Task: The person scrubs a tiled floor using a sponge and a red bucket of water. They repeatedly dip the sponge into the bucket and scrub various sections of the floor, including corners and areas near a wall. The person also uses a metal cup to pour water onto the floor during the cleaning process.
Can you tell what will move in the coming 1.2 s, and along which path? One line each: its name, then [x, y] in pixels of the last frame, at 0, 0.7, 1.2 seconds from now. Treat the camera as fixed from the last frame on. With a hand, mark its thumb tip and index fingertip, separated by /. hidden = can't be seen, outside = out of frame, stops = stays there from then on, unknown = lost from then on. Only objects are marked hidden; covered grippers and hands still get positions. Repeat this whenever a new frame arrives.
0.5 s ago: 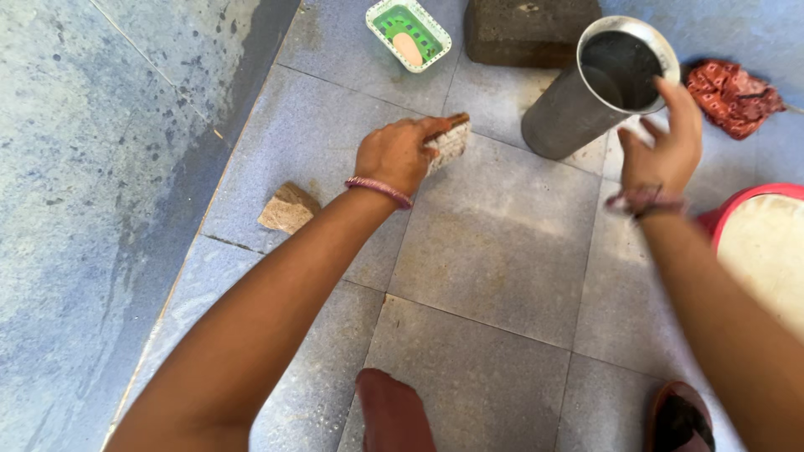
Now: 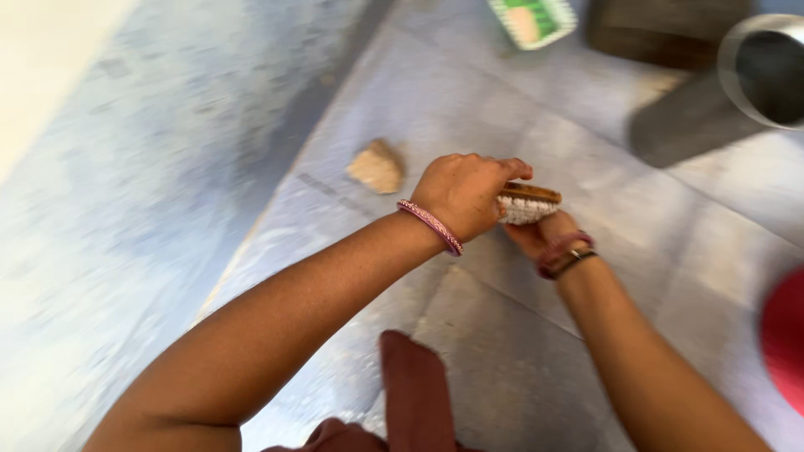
wooden scrub brush with white bristles: [526, 203] [243, 292] hidden
left hand: [497, 198]/[525, 172] [214, 303]/[212, 294] unknown
right hand: [534, 198]/[519, 190] [520, 197]/[504, 169] [788, 145]/[793, 80]

